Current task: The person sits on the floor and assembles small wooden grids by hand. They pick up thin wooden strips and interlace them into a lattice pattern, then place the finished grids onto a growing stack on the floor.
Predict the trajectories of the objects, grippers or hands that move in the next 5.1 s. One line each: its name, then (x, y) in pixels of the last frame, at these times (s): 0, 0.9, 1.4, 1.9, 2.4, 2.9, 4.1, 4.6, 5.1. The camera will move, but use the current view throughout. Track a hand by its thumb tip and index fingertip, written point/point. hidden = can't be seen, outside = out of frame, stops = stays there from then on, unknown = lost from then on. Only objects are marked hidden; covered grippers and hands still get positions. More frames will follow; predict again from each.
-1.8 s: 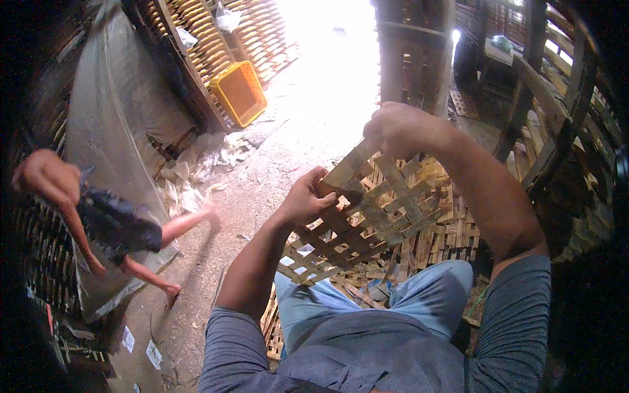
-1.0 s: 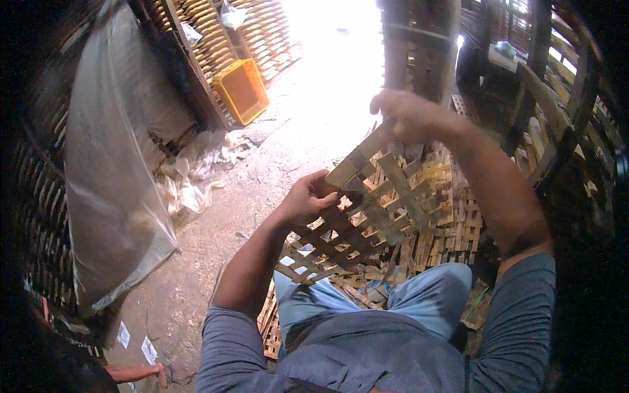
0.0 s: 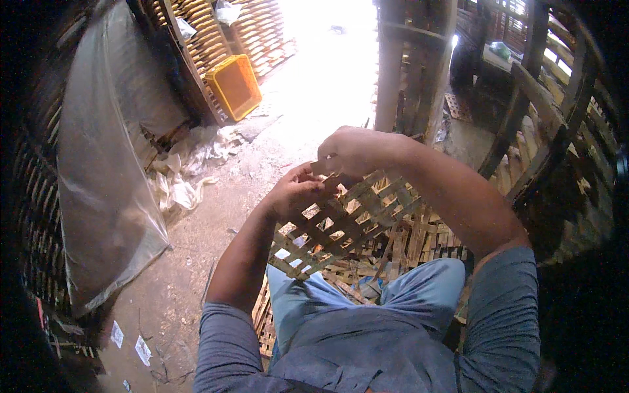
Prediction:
woven bamboo lattice with wide slats: (339, 221) (345, 220) (348, 221) (337, 225) (345, 227) (351, 227) (330, 223) (328, 222) (323, 227)
wide flat bamboo strip: (369, 160) (370, 153) (371, 158) (365, 156) (369, 158) (376, 163) (264, 175) (263, 175) (256, 185)
left hand: (321, 187)/(329, 167) (328, 190)/(334, 177) (332, 192)/(339, 173) (313, 202)/(323, 188) (317, 203)/(325, 182) (330, 203)/(337, 184) (247, 179)/(290, 195) (238, 162)/(273, 163) (236, 146)/(250, 132)
right hand: (331, 169)/(327, 165) (338, 163)/(332, 158) (347, 175)/(339, 171) (329, 179)/(327, 174) (342, 180)/(332, 177) (350, 190)/(342, 189) (377, 182)/(378, 171) (374, 180)/(375, 171) (369, 185)/(369, 173)

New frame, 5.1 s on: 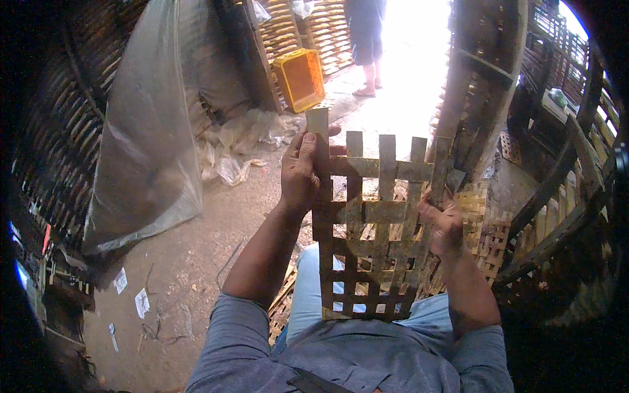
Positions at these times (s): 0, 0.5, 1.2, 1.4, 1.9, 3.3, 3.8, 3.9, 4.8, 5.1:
woven bamboo lattice with wide slats: (374, 232) (368, 229) (340, 242) (345, 242) (343, 242) (346, 242) (346, 237) (355, 235) (327, 229) (329, 223)
wide flat bamboo strip: (320, 177) (316, 176) (287, 211) (289, 217) (294, 222) (299, 229) (292, 232) (298, 221) (293, 227) (296, 228)
left hand: (310, 135)/(325, 125) (305, 109)/(317, 96) (272, 147)/(290, 147) (263, 157)/(279, 156) (277, 159)/(290, 158) (289, 165)/(300, 165) (277, 170)/(287, 160) (285, 172)/(295, 162) (289, 181)/(287, 182) (292, 180)/(291, 182)
right hand: (424, 203)/(426, 191) (431, 196)/(430, 186) (384, 221)/(387, 211) (388, 219)/(392, 207) (385, 222)/(388, 208) (384, 222)/(386, 214) (379, 224)/(379, 205) (387, 224)/(387, 207) (429, 272)/(431, 272) (429, 269)/(432, 268)

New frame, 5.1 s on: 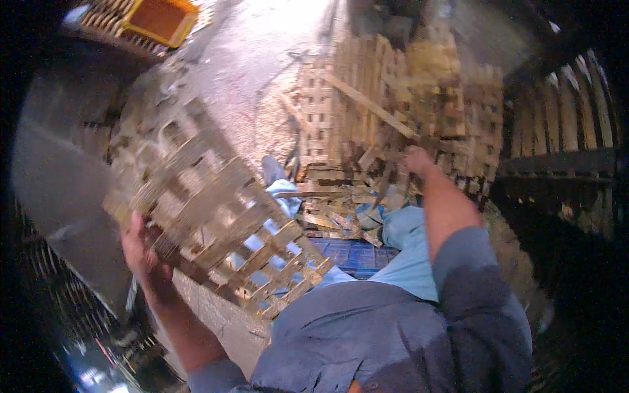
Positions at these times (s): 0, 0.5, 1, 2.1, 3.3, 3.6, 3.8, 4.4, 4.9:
woven bamboo lattice with wide slats: (216, 216) (205, 269) (210, 375) (211, 375) (215, 372) (218, 367) (218, 366) (219, 363) (208, 355)
wide flat bamboo strip: (182, 261) (166, 270) (167, 332) (174, 323) (180, 321) (183, 317) (184, 317) (183, 314) (176, 312)
wide flat bamboo strip: (418, 157) (440, 118) (174, 130) (126, 305) (142, 262) (139, 271) (138, 272) (140, 277) (137, 280)
left hand: (134, 220)/(142, 212) (124, 218)/(131, 207) (128, 306)/(126, 260) (103, 274)/(105, 223) (105, 275)/(94, 200) (106, 269)/(97, 193) (108, 269)/(100, 193) (109, 263)/(96, 189) (110, 259)/(93, 204)
right hand: (401, 157)/(404, 152) (470, 21)/(454, 10) unknown

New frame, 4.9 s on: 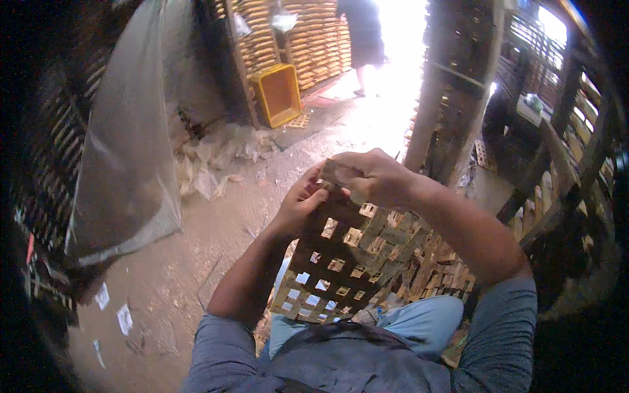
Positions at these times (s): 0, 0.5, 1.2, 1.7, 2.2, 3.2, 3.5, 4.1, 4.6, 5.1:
woven bamboo lattice with wide slats: (342, 251) (287, 219) (276, 222) (276, 224) (244, 185) (242, 301) (251, 289) stops
wide flat bamboo strip: (306, 241) (241, 224) (240, 232) (237, 237) (212, 200) hidden hidden hidden hidden hidden
wide flat bamboo strip: (369, 192) (281, 152) (276, 158) (271, 166) hidden hidden hidden hidden hidden hidden
loose partial bamboo lattice: hidden hidden hidden hidden hidden (435, 263) (433, 264) (447, 260) stops
long pale bamboo strip: hidden hidden hidden hidden hidden (395, 231) (395, 231) (395, 231) (401, 234) (414, 232)
left hand: (325, 185)/(331, 165) (220, 163)/(240, 159) (206, 156)/(229, 164) (206, 169)/(223, 172) (227, 243)/(233, 234) (250, 327)/(246, 326) (250, 286)/(249, 288) (298, 261)/(287, 248) stops
right hand: (341, 172)/(334, 165) (364, 129)/(339, 149) (345, 133)/(328, 149) (341, 136)/(324, 152) (315, 104)/(316, 83) (440, 270)/(444, 270) (431, 266)/(441, 267) (456, 250)/(461, 250) (397, 261)/(405, 258) (407, 253)/(412, 250)

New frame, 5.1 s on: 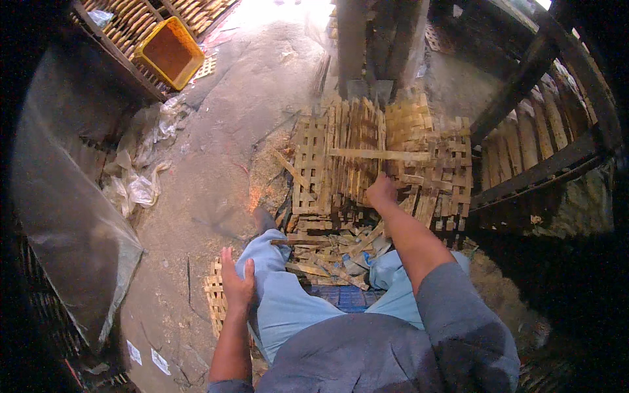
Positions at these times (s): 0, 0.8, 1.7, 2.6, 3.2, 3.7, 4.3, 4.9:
woven bamboo lattice with five long slats: (379, 142) (378, 151) (232, 155) (223, 196) (216, 200) (202, 221) (212, 231) (202, 245)
left hand: (248, 260)/(228, 247) (332, 207)/(337, 205) (180, 201)/(189, 200) (182, 245)/(188, 241) (184, 262)/(182, 257) (157, 264)/(159, 257) (163, 280)/(168, 273) (111, 273)/(118, 267)
right hand: (379, 184)/(384, 178) (424, 200)/(412, 190) (301, 191)/(293, 186) (259, 217)/(260, 214) (261, 225)/(262, 219) (232, 233)/(237, 219) (221, 215)/(227, 211) (197, 244)/(201, 212)

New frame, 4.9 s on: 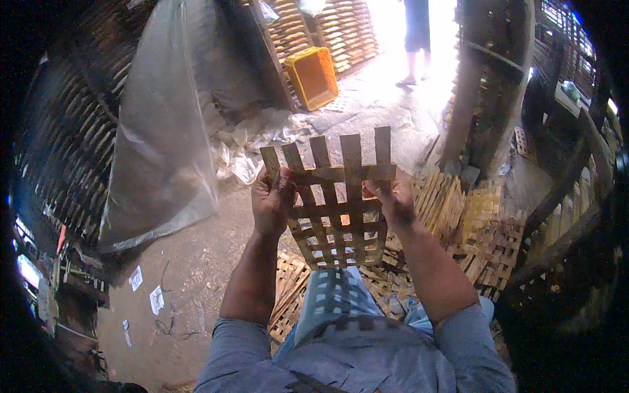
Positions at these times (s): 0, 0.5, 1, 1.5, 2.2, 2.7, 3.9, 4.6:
woven bamboo lattice with five long slats: (332, 204) (336, 205) (336, 199) (286, 203) (289, 200) (327, 195) (342, 206) (321, 200)
narrow dark bamboo strip: hidden hidden hidden hidden (384, 290) (435, 160) (349, 124) (323, 136)
left hand: (284, 169)/(288, 172) (291, 176)/(293, 177) (282, 176)/(284, 175) (228, 180)/(236, 175) (239, 171)/(245, 165) (285, 155)/(290, 156) (325, 159)/(325, 160) (286, 162)/(270, 138)
right hand: (375, 177)/(371, 172) (378, 163)/(373, 173) (377, 164)/(369, 169) (410, 283)/(410, 283) (388, 290)/(384, 284) (436, 172)/(430, 164) (372, 129)/(353, 122) (387, 144)/(394, 111)

